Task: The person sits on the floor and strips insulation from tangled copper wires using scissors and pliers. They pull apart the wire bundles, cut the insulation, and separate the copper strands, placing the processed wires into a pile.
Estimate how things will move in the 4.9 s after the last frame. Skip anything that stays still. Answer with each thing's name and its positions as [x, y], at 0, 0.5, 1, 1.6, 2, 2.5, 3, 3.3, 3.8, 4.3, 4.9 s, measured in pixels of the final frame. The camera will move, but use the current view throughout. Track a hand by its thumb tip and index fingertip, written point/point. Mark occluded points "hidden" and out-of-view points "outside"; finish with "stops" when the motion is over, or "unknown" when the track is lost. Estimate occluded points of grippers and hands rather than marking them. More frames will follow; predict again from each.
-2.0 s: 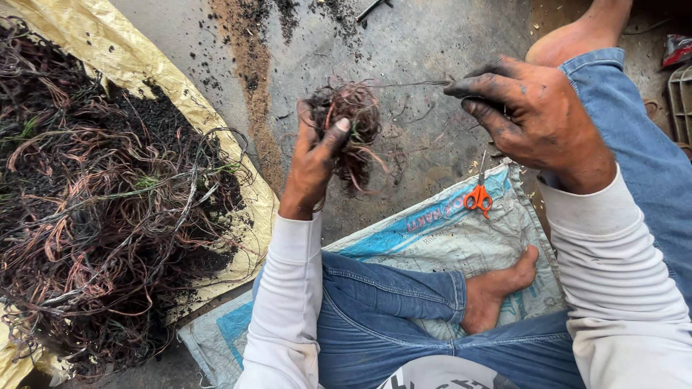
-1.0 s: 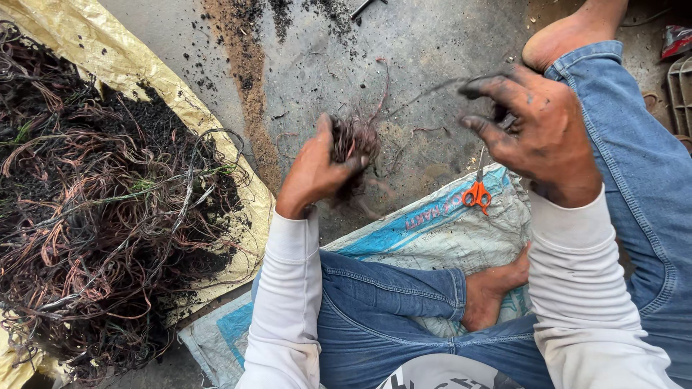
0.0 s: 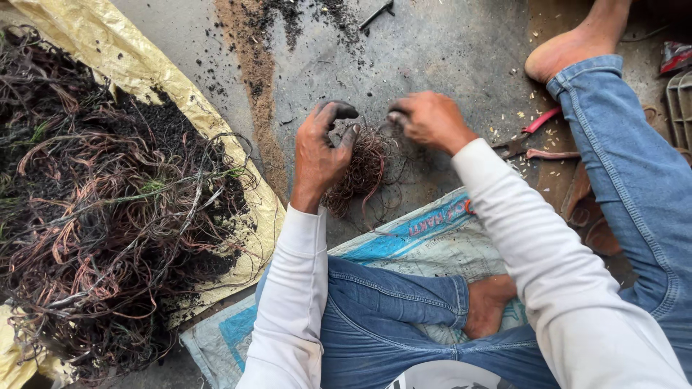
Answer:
thin black insulated wire strand: [398, 132] [399, 105] [360, 108] [368, 101] [340, 114] [349, 113] stops
left hand: [356, 128]/[354, 113] [386, 133]/[381, 102] [357, 115]/[359, 118] [351, 114]/[351, 117] [343, 117]/[344, 122] [352, 116]/[353, 120] [349, 115]/[349, 119] [351, 117]/[351, 120] [343, 113]/[344, 117] [351, 116]/[353, 113] [350, 111]/[345, 104]
right hand: [397, 117]/[394, 108] [419, 107]/[416, 88] [372, 116]/[364, 96] [375, 60]/[372, 61] [350, 115]/[344, 100] [356, 105]/[352, 99] [358, 101]/[354, 98] [355, 89]/[360, 98] [356, 105]/[349, 90] [352, 95]/[357, 93] [353, 117]/[349, 97]

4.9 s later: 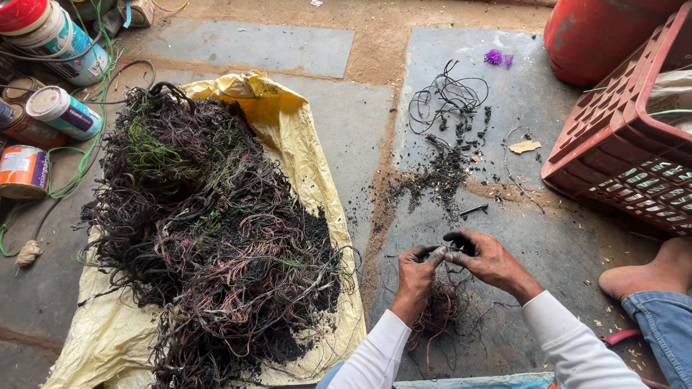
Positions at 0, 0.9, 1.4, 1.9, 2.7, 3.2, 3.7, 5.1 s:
left hand: [446, 252]/[443, 248] [442, 249]/[443, 249] [447, 253]/[446, 247] [440, 248]/[438, 243] [431, 245]/[434, 244] [432, 246]/[427, 237] [427, 245]/[429, 245] [434, 245]/[434, 244]
right hand: [449, 255]/[448, 243] [455, 246]/[455, 240] [452, 241]/[455, 240] [451, 242]/[448, 236] [446, 245]/[446, 239] [444, 238]/[439, 230] [448, 244]/[447, 241] [450, 242]/[449, 237]

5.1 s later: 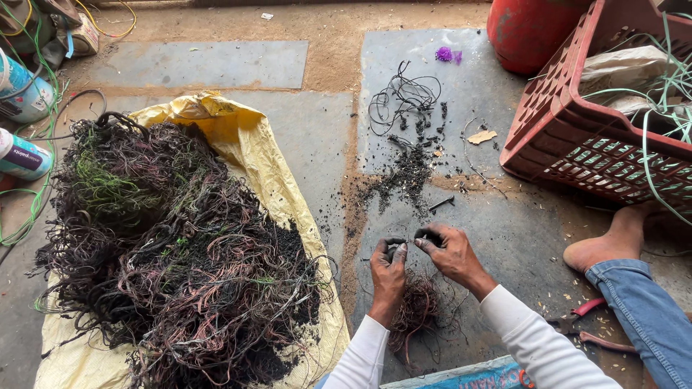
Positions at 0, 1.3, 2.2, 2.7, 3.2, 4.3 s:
right hand: [419, 241]/[418, 236] [415, 248]/[414, 241] [406, 248]/[404, 241] [405, 250]/[403, 245] [407, 242]/[407, 237] [406, 248]/[411, 245]

